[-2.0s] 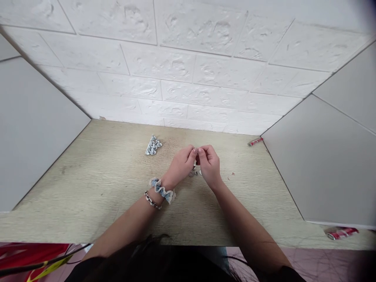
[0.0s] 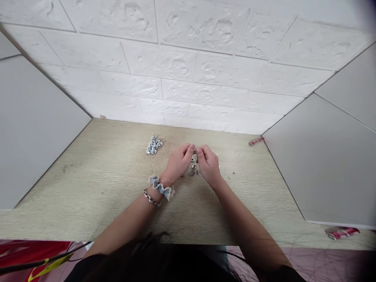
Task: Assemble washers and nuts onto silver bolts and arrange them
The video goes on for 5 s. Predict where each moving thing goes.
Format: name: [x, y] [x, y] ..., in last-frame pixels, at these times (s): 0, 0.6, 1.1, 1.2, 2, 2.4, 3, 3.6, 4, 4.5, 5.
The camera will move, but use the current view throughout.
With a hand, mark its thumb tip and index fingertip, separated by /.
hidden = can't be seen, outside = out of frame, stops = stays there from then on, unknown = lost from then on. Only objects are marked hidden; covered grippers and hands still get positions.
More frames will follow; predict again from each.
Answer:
left hand: [194, 146]/[187, 158] [195, 146]/[192, 159] [195, 147]/[191, 159] [196, 148]/[191, 159] [196, 148]/[193, 159] [195, 147]/[189, 159] [194, 146]/[188, 157] [197, 148]/[194, 159] [195, 147]/[193, 157] [198, 149]/[195, 158] [195, 147]/[194, 154]
right hand: [197, 150]/[198, 158] [199, 149]/[197, 162] [194, 157]/[197, 150] [196, 154]/[198, 152] [202, 147]/[198, 159] [198, 153]/[198, 155] [204, 146]/[198, 162] [202, 144]/[200, 162] [197, 152]/[197, 152] [201, 145]/[199, 161] [200, 145]/[196, 156]

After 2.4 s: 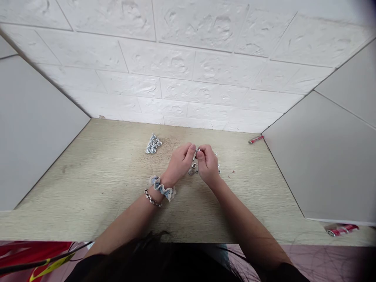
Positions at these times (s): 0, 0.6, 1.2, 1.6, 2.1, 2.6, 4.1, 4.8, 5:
left hand: [195, 146]/[189, 158] [193, 145]/[188, 156] [197, 147]/[193, 158] [195, 146]/[193, 156] [197, 148]/[195, 157] [194, 146]/[194, 153] [195, 147]/[195, 153] [198, 152]/[198, 158] [200, 153]/[200, 156]
right hand: [198, 152]/[197, 154] [204, 145]/[198, 161] [202, 143]/[200, 161] [197, 151]/[197, 151] [201, 144]/[199, 160] stops

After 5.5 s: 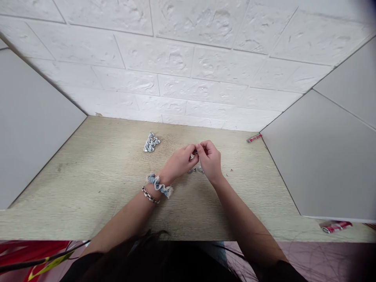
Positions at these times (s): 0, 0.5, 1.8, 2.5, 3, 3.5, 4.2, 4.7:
silver bolt with washer and nut: [194, 152] [194, 156] [192, 143] stops
left hand: [198, 154]/[195, 157] [198, 157]/[196, 157] [196, 145]/[199, 144] [197, 146]/[200, 141] [198, 146]/[201, 144] [194, 145]/[197, 143] [195, 145]/[198, 144] [198, 147]/[201, 145]
right hand: [197, 145]/[198, 151] [197, 146]/[198, 153] [197, 145]/[194, 142] [196, 145]/[191, 146] [195, 145]/[190, 147] [194, 148]/[194, 146] [192, 148]/[189, 145] [194, 145]/[190, 150]

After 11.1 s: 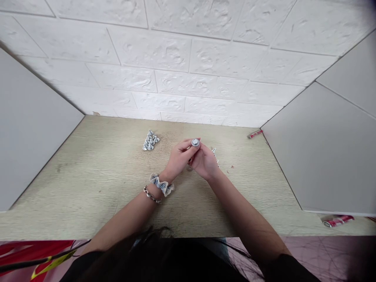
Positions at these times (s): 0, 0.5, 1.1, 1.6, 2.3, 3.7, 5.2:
left hand: [199, 144]/[202, 141] [199, 146]/[203, 144] [200, 148]/[204, 147] [198, 146]/[202, 145] [197, 142]/[199, 139] [191, 146]/[194, 139] [194, 147]/[196, 134]
right hand: [196, 141]/[191, 145] [198, 145]/[193, 144] [199, 149]/[194, 145] [197, 147]/[192, 145] [195, 141]/[191, 146] [196, 146]/[190, 141] [199, 143]/[194, 149]

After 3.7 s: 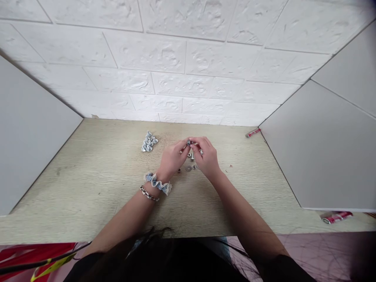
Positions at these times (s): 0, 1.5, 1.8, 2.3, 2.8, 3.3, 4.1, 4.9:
silver bolt with washer and nut: [191, 143] [191, 145] [187, 143] [191, 145] [186, 151] stops
left hand: [189, 146]/[192, 140] [191, 147]/[194, 135] [192, 142]/[194, 136] [192, 145]/[195, 140] [183, 140]/[184, 151] [187, 143]/[186, 156] [182, 140]/[182, 151] [184, 142]/[184, 153]
right hand: [193, 146]/[188, 141] [196, 143]/[192, 149] [190, 149]/[190, 143] [192, 148]/[189, 145] [188, 150]/[185, 148] [189, 144]/[188, 159] [187, 149]/[187, 150] [189, 142]/[187, 158]

